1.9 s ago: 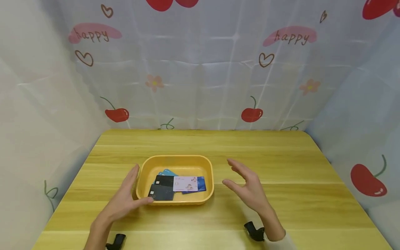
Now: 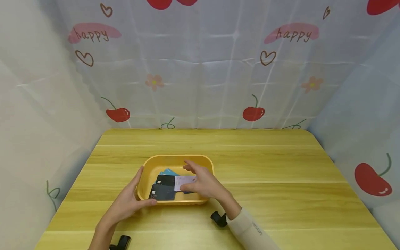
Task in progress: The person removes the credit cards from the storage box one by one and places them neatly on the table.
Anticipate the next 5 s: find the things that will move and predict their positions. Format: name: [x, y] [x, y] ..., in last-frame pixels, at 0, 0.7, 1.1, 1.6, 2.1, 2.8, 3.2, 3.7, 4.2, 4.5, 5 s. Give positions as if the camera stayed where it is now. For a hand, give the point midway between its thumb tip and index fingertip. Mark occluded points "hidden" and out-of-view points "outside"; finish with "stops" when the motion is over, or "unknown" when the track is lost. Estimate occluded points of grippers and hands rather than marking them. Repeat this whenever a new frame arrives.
pale pink floral card: [184, 182] [182, 182] [181, 182] [180, 183] [178, 180] [177, 181] [179, 180] [187, 176] [201, 175] [209, 175] [221, 174]
right hand: [183, 174] [179, 178] [179, 181] [181, 179] [177, 178] [177, 178] [178, 178] [186, 174] [198, 174] [207, 173] [218, 172]

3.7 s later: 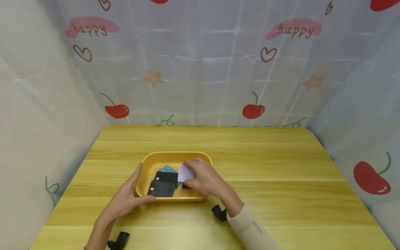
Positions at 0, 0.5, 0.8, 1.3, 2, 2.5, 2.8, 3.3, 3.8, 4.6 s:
pale pink floral card: [186, 173] [200, 173] [208, 173] [220, 172] [228, 173] [229, 173] [228, 173] [227, 173] [227, 173] [233, 172]
right hand: [184, 172] [197, 171] [206, 170] [217, 170] [227, 170] [228, 170] [227, 170] [224, 170] [224, 169] [221, 165]

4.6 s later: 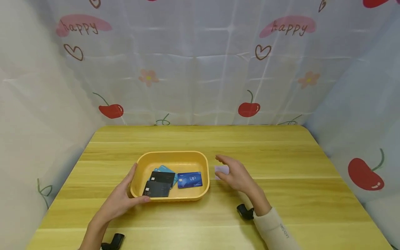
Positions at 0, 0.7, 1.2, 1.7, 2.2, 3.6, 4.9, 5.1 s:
dark blue VIP card: [190, 180] [190, 180] [190, 180] [190, 180] [190, 180] [177, 178] [173, 176] [172, 176]
right hand: [217, 165] [201, 168] [192, 171] [185, 175] [182, 175] [178, 177] [171, 175] [170, 175]

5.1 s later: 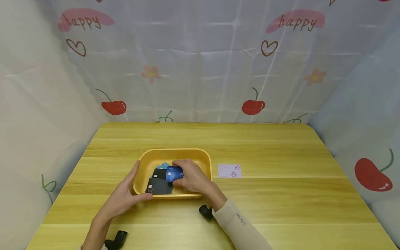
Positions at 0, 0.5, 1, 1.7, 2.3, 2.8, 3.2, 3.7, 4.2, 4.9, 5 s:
dark blue VIP card: [175, 174] [175, 173] [181, 171] [200, 168] [222, 167] [237, 169] [246, 170] [255, 170] [255, 171] stops
right hand: [173, 173] [173, 173] [178, 170] [196, 168] [218, 167] [233, 169] [244, 170] [253, 169] stops

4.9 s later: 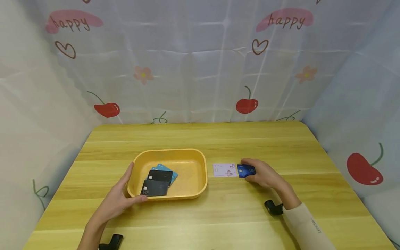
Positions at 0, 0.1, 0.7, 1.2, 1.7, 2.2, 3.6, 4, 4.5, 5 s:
right hand: [245, 169] [245, 169] [247, 169] [245, 168] [246, 169] [239, 166] [184, 173] [167, 177] [158, 173] [154, 176]

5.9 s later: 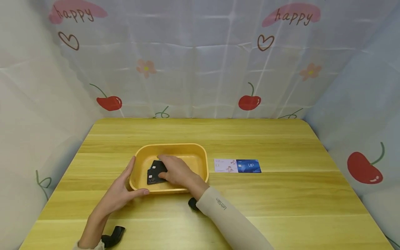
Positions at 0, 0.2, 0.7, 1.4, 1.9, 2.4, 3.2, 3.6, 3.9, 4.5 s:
dark gray VIP card: [157, 176] [157, 176] [158, 173] [158, 171] [158, 170] [156, 167] [163, 163] [171, 161] [178, 160] [190, 160]
black chip card: [159, 165] [156, 165] [157, 164] hidden hidden hidden [166, 172] stops
right hand: [160, 166] [158, 173] [160, 169] [163, 166] [161, 166] [158, 163] [165, 159] [173, 158] [180, 157] [193, 158]

